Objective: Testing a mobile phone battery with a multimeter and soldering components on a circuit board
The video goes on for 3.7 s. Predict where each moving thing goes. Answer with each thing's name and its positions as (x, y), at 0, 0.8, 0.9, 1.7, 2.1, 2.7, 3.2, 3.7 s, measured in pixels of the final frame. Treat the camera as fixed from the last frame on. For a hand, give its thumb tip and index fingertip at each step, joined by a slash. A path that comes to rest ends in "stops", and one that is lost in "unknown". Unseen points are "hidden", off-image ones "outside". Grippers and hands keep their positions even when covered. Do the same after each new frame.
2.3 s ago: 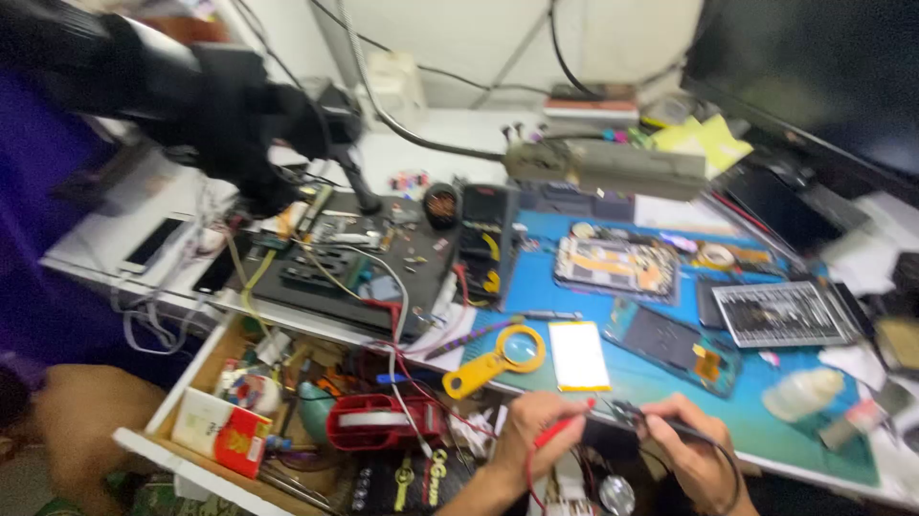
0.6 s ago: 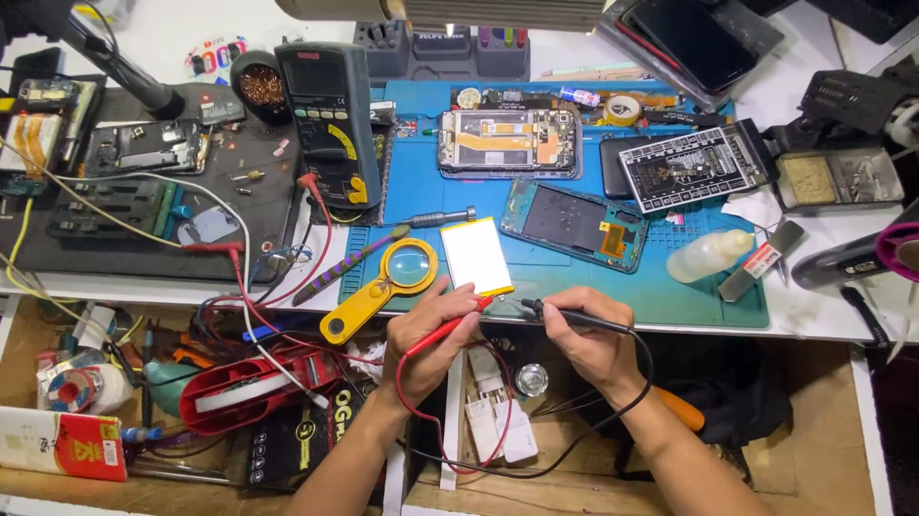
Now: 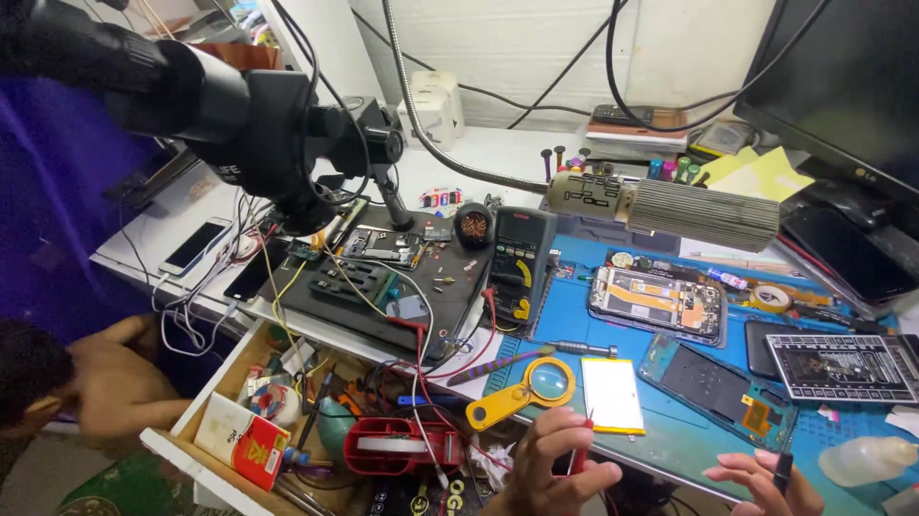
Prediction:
red multimeter probe: (580, 456) (584, 470) (585, 469) (579, 456) (553, 443) (583, 452) stops
black multimeter probe: (783, 473) (774, 464) (773, 465) (769, 460) (701, 476) (705, 495) stops
left hand: (602, 460)/(609, 465) outside/(616, 459) outside/(617, 460) (607, 454)/(611, 447) (589, 439)/(591, 414) (618, 453)/(613, 449) stops
right hand: (754, 502)/(759, 456) (733, 492)/(747, 461) (735, 490)/(744, 461) (742, 482)/(742, 456) (690, 469)/(694, 430) (675, 473)/(673, 475) stops

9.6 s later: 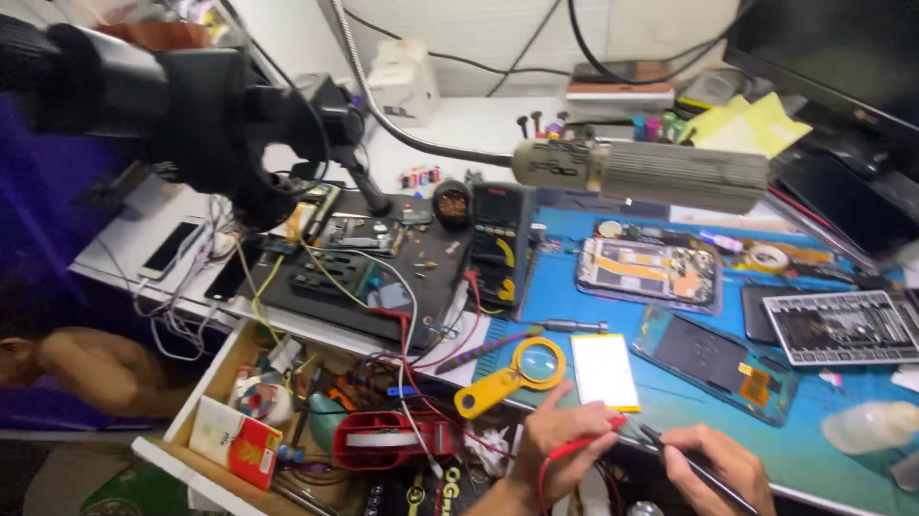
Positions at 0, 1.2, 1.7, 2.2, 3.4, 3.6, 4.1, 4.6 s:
red multimeter probe: (582, 441) (569, 431) (563, 428) (575, 435) (578, 431) (579, 433) stops
black multimeter probe: (696, 469) (694, 431) (694, 432) (701, 439) (707, 461) (701, 458) stops
left hand: (615, 433)/(614, 431) (603, 418)/(602, 407) (593, 422)/(599, 403) (601, 417)/(605, 402) (610, 425)/(610, 419) (618, 428)/(615, 424) stops
right hand: (669, 450)/(660, 447) (685, 424)/(673, 412) (676, 424)/(670, 406) (671, 430)/(675, 408) (678, 443)/(673, 442) (668, 437)/(664, 438) stops

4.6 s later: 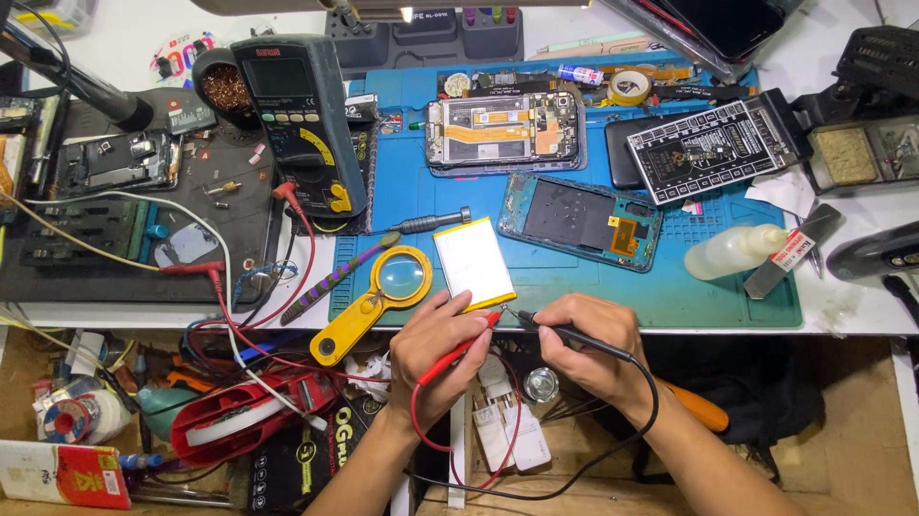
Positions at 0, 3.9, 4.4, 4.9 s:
red multimeter probe: (455, 351) (470, 336) (471, 339) (446, 353)
black multimeter probe: (572, 335) hidden hidden (564, 315)
left hand: (492, 332)/(489, 330) (501, 335)/(489, 321) (502, 339)/(490, 323) (475, 337)/(471, 340)

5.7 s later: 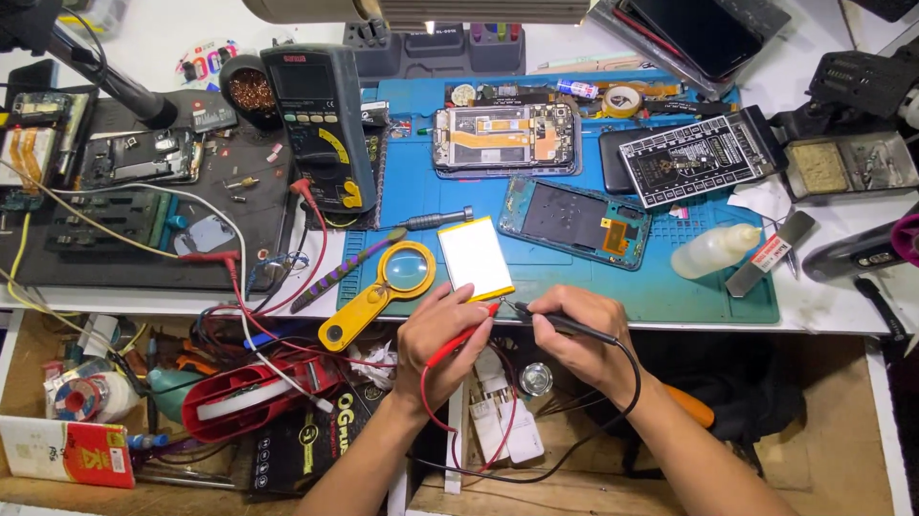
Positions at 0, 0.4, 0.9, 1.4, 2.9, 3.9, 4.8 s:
red multimeter probe: (458, 337) (453, 339) (423, 368) (483, 372) (633, 350) (588, 358) (573, 368)
black multimeter probe: (566, 322) (571, 325) (598, 312) (578, 324) (643, 374) (610, 376) (587, 386)
silver phone battery with yellow edges: (475, 259) (475, 259) (475, 259) (475, 259) (476, 248) (522, 356) (516, 375)
left hand: (493, 321)/(490, 320) (488, 319)/(484, 322) (439, 331)/(450, 333) (489, 356)/(503, 335) (462, 305)/(508, 267) (514, 345)/(522, 307) (497, 350)/(516, 322)
right hand: (530, 313)/(531, 314) (541, 316)/(534, 313) (586, 318)/(575, 290) (578, 367)/(556, 329) (605, 338)/(587, 332) (554, 352)/(566, 385) (541, 363)/(561, 396)

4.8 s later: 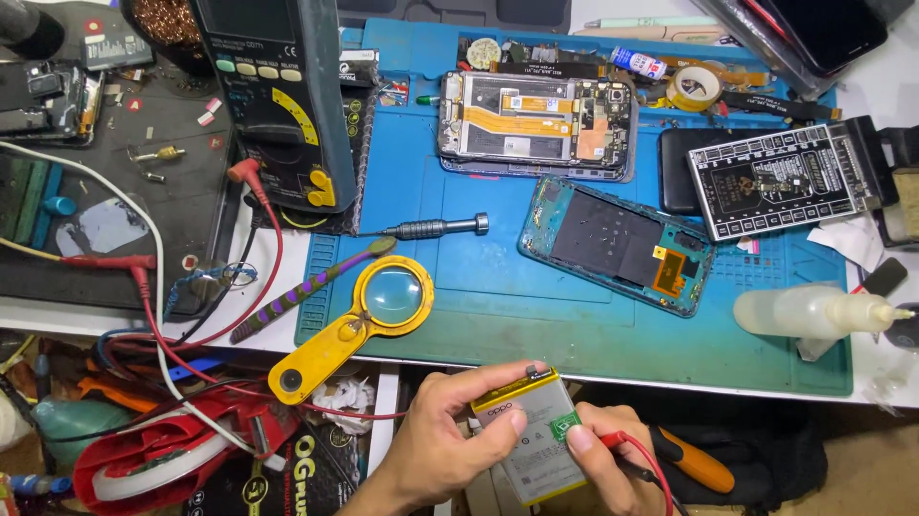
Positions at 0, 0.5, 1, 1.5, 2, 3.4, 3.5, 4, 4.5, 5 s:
red multimeter probe: (610, 439) (612, 441) (596, 449) (599, 453) (592, 444) (594, 428) (591, 429) (580, 439) (577, 439) (574, 444)
black multimeter probe: (629, 466) (640, 463) (626, 472) (626, 474) (620, 464) (618, 453) (616, 453) (605, 463) (597, 463) (590, 465)
silver phone battery with yellow edges: (534, 437) (543, 481) (523, 482) (526, 478) (522, 473) (521, 447) (519, 448) (512, 459) stops
left hand: (517, 417)/(541, 374) (506, 419)/(529, 393) (512, 399)/(509, 404) (519, 406)/(515, 407) (517, 403)/(510, 408) (508, 390)/(522, 380) (510, 389)/(521, 384) (513, 393)/(508, 402) stops
right hand: (571, 431)/(589, 468) (573, 451)/(575, 490) (554, 459)/(577, 494) (557, 458)/(578, 488) (552, 451)/(576, 480) (556, 428)/(574, 461) (553, 427)/(566, 465) (540, 434)/(564, 468) (536, 431)/(558, 465) (534, 439)/(557, 466)

